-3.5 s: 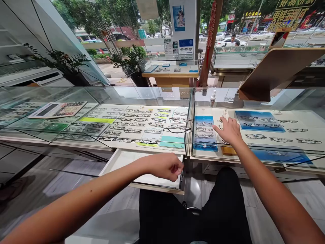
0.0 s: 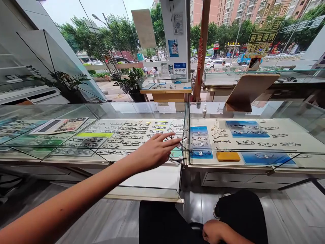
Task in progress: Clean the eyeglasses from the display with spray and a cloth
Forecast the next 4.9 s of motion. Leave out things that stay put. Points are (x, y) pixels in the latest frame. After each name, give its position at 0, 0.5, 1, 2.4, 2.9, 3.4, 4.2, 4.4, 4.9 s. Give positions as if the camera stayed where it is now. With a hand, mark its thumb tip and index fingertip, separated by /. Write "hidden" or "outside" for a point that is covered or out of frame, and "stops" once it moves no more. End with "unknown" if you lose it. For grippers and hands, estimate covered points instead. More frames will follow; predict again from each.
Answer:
thin dark-rimmed eyeglasses: (177, 140) (177, 119) (177, 122) (177, 125) stops
thin metal-framed eyeglasses: (176, 125) (176, 125) (176, 125) (176, 125) (175, 133) (175, 138) (171, 169) (174, 137) (178, 117)
left hand: (169, 153)/(180, 148) (174, 122)/(178, 118) (178, 124)/(179, 122) unknown
right hand: (211, 242)/(208, 242) (210, 222)/(204, 219) (205, 243)/(205, 243) (217, 135)/(215, 131) stops

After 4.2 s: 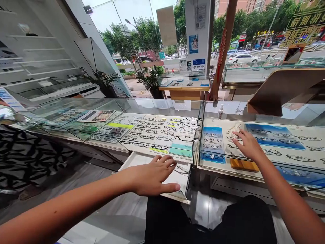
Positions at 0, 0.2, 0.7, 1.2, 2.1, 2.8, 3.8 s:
thin metal-framed eyeglasses: (180, 169) (185, 137) (192, 116) (192, 116) (190, 119) stops
left hand: (180, 189)/(181, 170) (192, 153)/(191, 139) (197, 115)/(195, 115) (196, 114)/(193, 116) (156, 150)/(158, 149) (161, 146)/(165, 141) (162, 141)/(165, 140)

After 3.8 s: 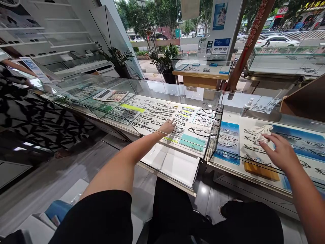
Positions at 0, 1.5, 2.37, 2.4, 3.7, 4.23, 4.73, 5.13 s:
thin metal-framed eyeglasses: (208, 111) (208, 111) (208, 111) (208, 111) (211, 109) (211, 106) (212, 103) (212, 101)
black oval-rimmed eyeglasses: (174, 130) (178, 113) hidden hidden hidden hidden hidden hidden
left hand: (172, 130)/(176, 129) (178, 114)/(180, 114) (195, 117)/(197, 114) (198, 119)/(200, 115) (211, 117)/(211, 115) (214, 109)/(211, 109) unknown

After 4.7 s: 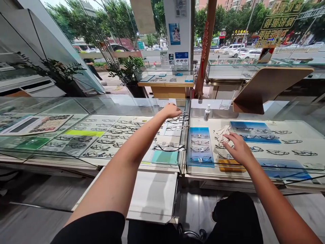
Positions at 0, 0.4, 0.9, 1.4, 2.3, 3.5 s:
thin dark-rimmed eyeglasses: (174, 127) (174, 127) (174, 127) (174, 127) (176, 121) (177, 116)

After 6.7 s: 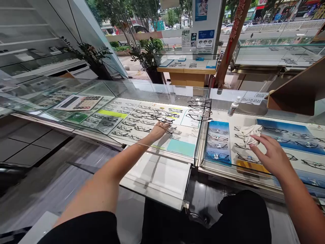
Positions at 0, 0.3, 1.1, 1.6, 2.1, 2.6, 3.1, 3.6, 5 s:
dark slim-framed eyeglasses: (168, 129) (168, 150) (179, 115) (172, 103) (171, 104) (173, 101) stops
left hand: (167, 130)/(172, 128) (163, 149)/(168, 151) (176, 114)/(181, 114) (170, 106)/(171, 106) (169, 107)/(171, 105) (170, 103)/(174, 101) (173, 102)/(174, 103) (174, 172)/(176, 175) unknown

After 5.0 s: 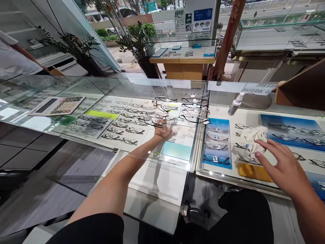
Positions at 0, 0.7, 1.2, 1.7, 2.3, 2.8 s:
light wire-framed eyeglasses: hidden (165, 186) (170, 97) (172, 94) stops

